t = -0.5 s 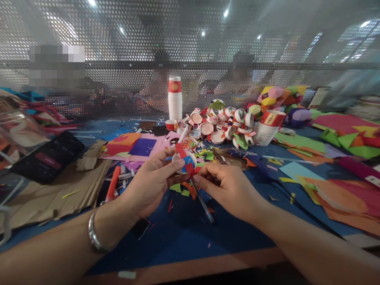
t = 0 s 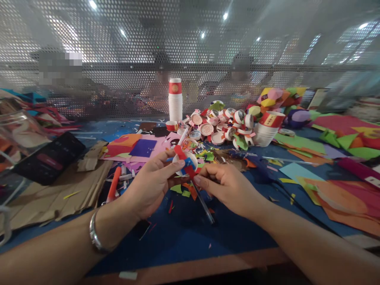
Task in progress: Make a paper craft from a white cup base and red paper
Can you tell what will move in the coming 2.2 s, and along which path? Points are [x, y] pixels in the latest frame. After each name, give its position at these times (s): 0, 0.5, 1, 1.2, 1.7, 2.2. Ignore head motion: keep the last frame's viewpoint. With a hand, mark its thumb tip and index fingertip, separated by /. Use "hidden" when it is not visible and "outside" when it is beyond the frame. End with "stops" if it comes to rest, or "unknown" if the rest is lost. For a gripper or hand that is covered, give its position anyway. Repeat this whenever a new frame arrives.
white cup base with red strips: [185, 163] [185, 163] [180, 159] [174, 156] [182, 162] [187, 167]
left hand: [187, 160]/[186, 155] [186, 159]/[183, 155] [182, 157]/[179, 153] [173, 152]/[170, 151] [185, 159]/[182, 158] [194, 170]/[192, 162]
right hand: [193, 178]/[204, 191] [192, 176]/[202, 190] [196, 170]/[206, 185] [200, 170]/[208, 184] [192, 173]/[198, 159] [186, 180]/[190, 160]

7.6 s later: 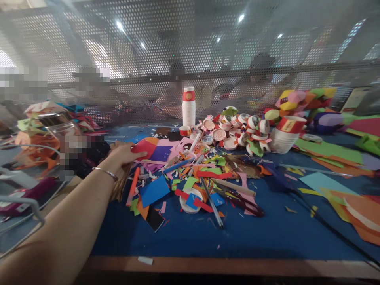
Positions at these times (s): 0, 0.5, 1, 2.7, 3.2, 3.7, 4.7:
white cup base with red strips: [191, 200] [191, 200] [191, 200] hidden hidden hidden [194, 158]
red paper square: hidden [141, 146] [180, 147] [197, 151] [193, 157] [194, 157] [203, 168]

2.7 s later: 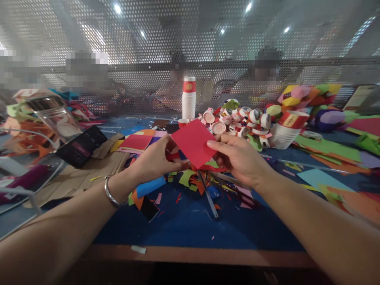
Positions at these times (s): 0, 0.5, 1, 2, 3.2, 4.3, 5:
white cup base with red strips: hidden hidden hidden [191, 151] [180, 157] [190, 166] [193, 158]
red paper square: [195, 142] [190, 149] [191, 148] [200, 160] [187, 155] [191, 167] [190, 160]
right hand: [206, 143]/[211, 148] [197, 150]/[201, 151] [198, 149]/[201, 149] [198, 148]/[196, 143] [202, 142]/[201, 146] [193, 157]/[196, 159] [196, 152]/[200, 154]

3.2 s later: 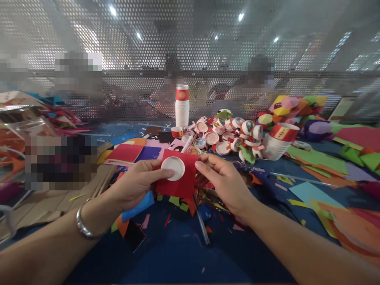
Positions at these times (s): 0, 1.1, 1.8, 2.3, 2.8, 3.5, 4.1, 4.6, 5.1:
white cup base with red strips: [173, 169] [180, 181] [184, 173] [183, 170] [173, 166] [169, 160] [175, 168] [180, 177] [180, 176]
red paper square: [178, 175] [182, 189] [181, 182] [181, 179] [175, 176] [170, 170] [175, 178] [179, 185] [178, 182]
blue hot glue gun: [267, 179] [267, 179] [267, 179] [267, 179] [267, 179] [267, 179] [286, 177] [267, 169] [235, 153]
right hand: [194, 162]/[193, 164] [184, 179]/[188, 178] [187, 173]/[192, 174] [187, 171]/[192, 172] [199, 157]/[202, 160] [269, 189]/[272, 188] [277, 172]/[277, 175] [260, 165]/[254, 169] [225, 170]/[238, 182]

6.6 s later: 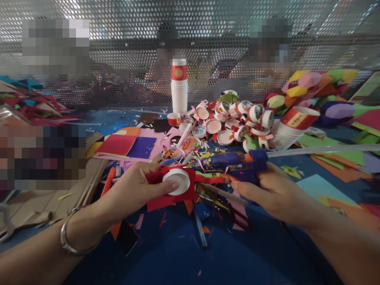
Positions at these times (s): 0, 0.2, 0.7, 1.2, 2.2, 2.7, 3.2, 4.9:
white cup base with red strips: [176, 181] [176, 181] [175, 180] [174, 178] [171, 173] [169, 169] [169, 167] [177, 195]
red paper square: [172, 189] [172, 189] [172, 188] [171, 186] [170, 182] [168, 178] [168, 177] [171, 203]
left hand: [180, 184]/[176, 186] [180, 184]/[177, 186] [180, 182]/[176, 184] [181, 181]/[177, 180] [177, 175]/[177, 171] [176, 170]/[176, 163] [176, 166]/[175, 161] [179, 201]/[176, 201]
right hand: [232, 178]/[228, 189] [231, 179]/[223, 182] [233, 179]/[225, 182] [233, 179]/[231, 187] [235, 179]/[224, 179] [235, 179]/[219, 176] [238, 180]/[226, 187] [231, 186]/[221, 192]

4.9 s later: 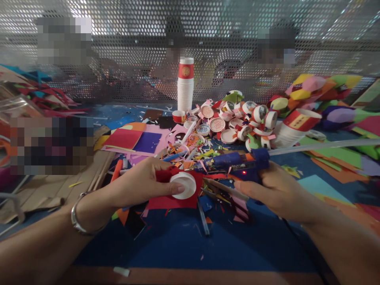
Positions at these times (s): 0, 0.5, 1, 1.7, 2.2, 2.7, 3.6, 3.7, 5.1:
white cup base with red strips: [183, 185] [183, 187] [183, 187] [183, 187] [181, 185] [179, 181] [192, 190] [194, 191] [188, 177]
red paper square: [176, 192] [176, 194] [176, 193] [176, 192] [175, 191] [175, 188] [187, 197] [188, 199] [184, 191]
blue hot glue gun: [245, 162] [245, 163] [245, 164] [248, 165] [250, 166] [249, 161] [248, 151] [245, 153] [250, 156]
right hand: [234, 178]/[225, 184] [233, 182]/[230, 191] [235, 181]/[232, 192] [238, 182]/[227, 188] [240, 183]/[237, 193] unknown

